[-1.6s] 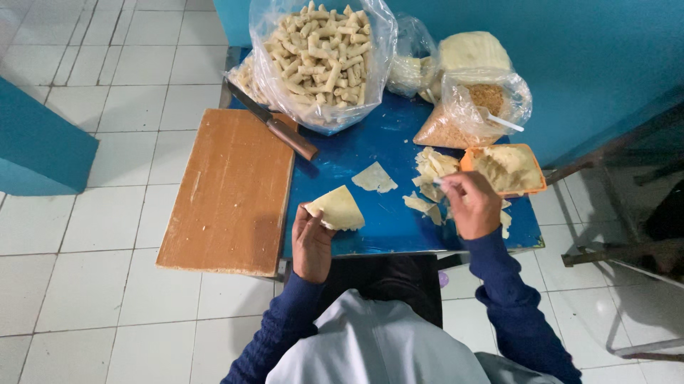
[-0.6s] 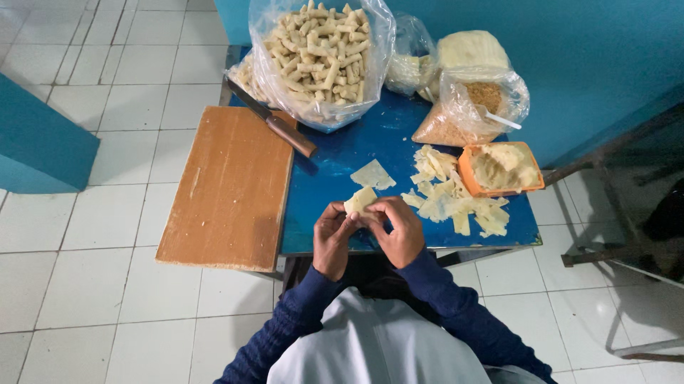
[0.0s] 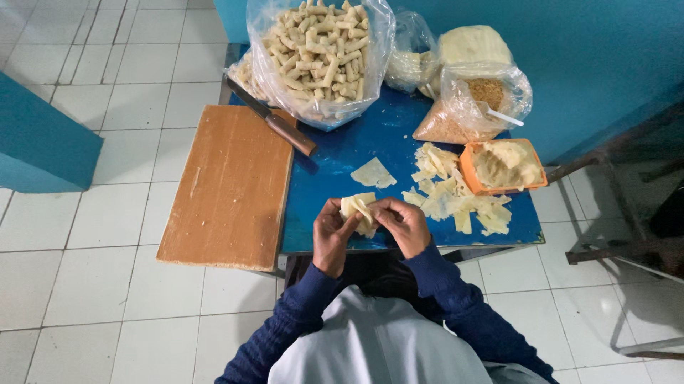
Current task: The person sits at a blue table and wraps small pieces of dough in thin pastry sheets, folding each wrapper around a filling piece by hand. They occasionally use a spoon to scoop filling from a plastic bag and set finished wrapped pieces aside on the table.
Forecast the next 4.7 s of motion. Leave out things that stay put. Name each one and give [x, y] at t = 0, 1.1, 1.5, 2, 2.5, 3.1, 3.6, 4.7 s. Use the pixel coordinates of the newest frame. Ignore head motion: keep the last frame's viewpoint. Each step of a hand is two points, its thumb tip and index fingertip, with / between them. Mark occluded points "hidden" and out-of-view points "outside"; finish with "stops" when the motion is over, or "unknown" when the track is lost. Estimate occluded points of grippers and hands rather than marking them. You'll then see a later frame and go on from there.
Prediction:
stack of pastry sheets: [359, 211] [357, 207] [358, 209] [342, 215] [325, 221] [320, 223] [323, 219] [352, 208]
thin pastry sheet: hidden hidden hidden [380, 198] [387, 199] [377, 218] [372, 169] [373, 174]
left hand: [360, 213]/[354, 206] [345, 205]/[351, 201] [362, 209]/[354, 205] [335, 210]/[327, 210] [315, 218]/[306, 215] [310, 219]/[302, 214] [314, 215]/[308, 212] [332, 208]/[338, 205]
right hand: [376, 210]/[370, 210] [382, 200]/[378, 201] [381, 206]/[376, 207] [403, 194]/[390, 190] [406, 190]/[385, 192] [384, 214]/[379, 212] [386, 168]/[381, 163] [403, 187]/[401, 183]

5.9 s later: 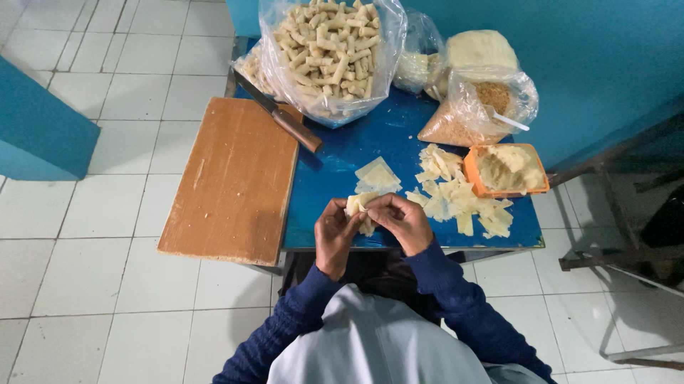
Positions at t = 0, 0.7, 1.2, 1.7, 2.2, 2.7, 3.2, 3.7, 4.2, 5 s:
stack of pastry sheets: [360, 209] [363, 210] [333, 206] [331, 199] [349, 196] [349, 205] [325, 204] [335, 197] [356, 189] [358, 199]
thin pastry sheet: hidden hidden [409, 185] [381, 184] [378, 182] [378, 182] [378, 182] hidden hidden hidden
thin pastry sheet: hidden hidden hidden hidden hidden [378, 196] [405, 176] [376, 190] hidden hidden
left hand: [363, 213]/[358, 207] [360, 211]/[359, 208] [315, 204]/[317, 203] [316, 207]/[316, 198] [344, 208]/[338, 204] [332, 207]/[336, 202] [307, 206]/[307, 199] [314, 203]/[317, 196] [350, 194]/[350, 195] [345, 195]/[344, 195]
right hand: [374, 212]/[371, 212] [378, 205]/[374, 207] [423, 181]/[422, 182] [372, 200]/[373, 194] [353, 211]/[361, 201] [398, 190]/[395, 188] [411, 165]/[409, 172] [379, 210]/[377, 204] [364, 196]/[368, 187] [401, 181]/[392, 178]

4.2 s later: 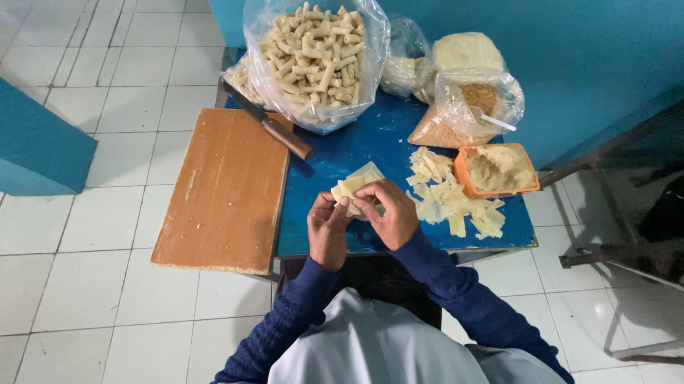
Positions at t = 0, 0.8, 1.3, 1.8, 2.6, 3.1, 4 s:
stack of pastry sheets: [348, 194] [351, 204] [322, 193] [345, 198] [352, 206] [339, 209] [337, 202]
thin pastry sheet: hidden [379, 185] [370, 200] [372, 196] hidden hidden hidden
thin pastry sheet: hidden hidden hidden hidden hidden [373, 201] [373, 217]
left hand: [343, 199]/[343, 200] [338, 201]/[337, 200] [304, 199]/[309, 186] [333, 201]/[336, 196] [352, 202]/[349, 196] [328, 208]/[331, 195] [325, 208]/[329, 195]
right hand: [357, 201]/[360, 192] [395, 184]/[386, 181] [379, 215]/[379, 210] [367, 215]/[371, 203] [368, 205]/[367, 204] [405, 191]/[402, 190] [376, 232]/[372, 224]

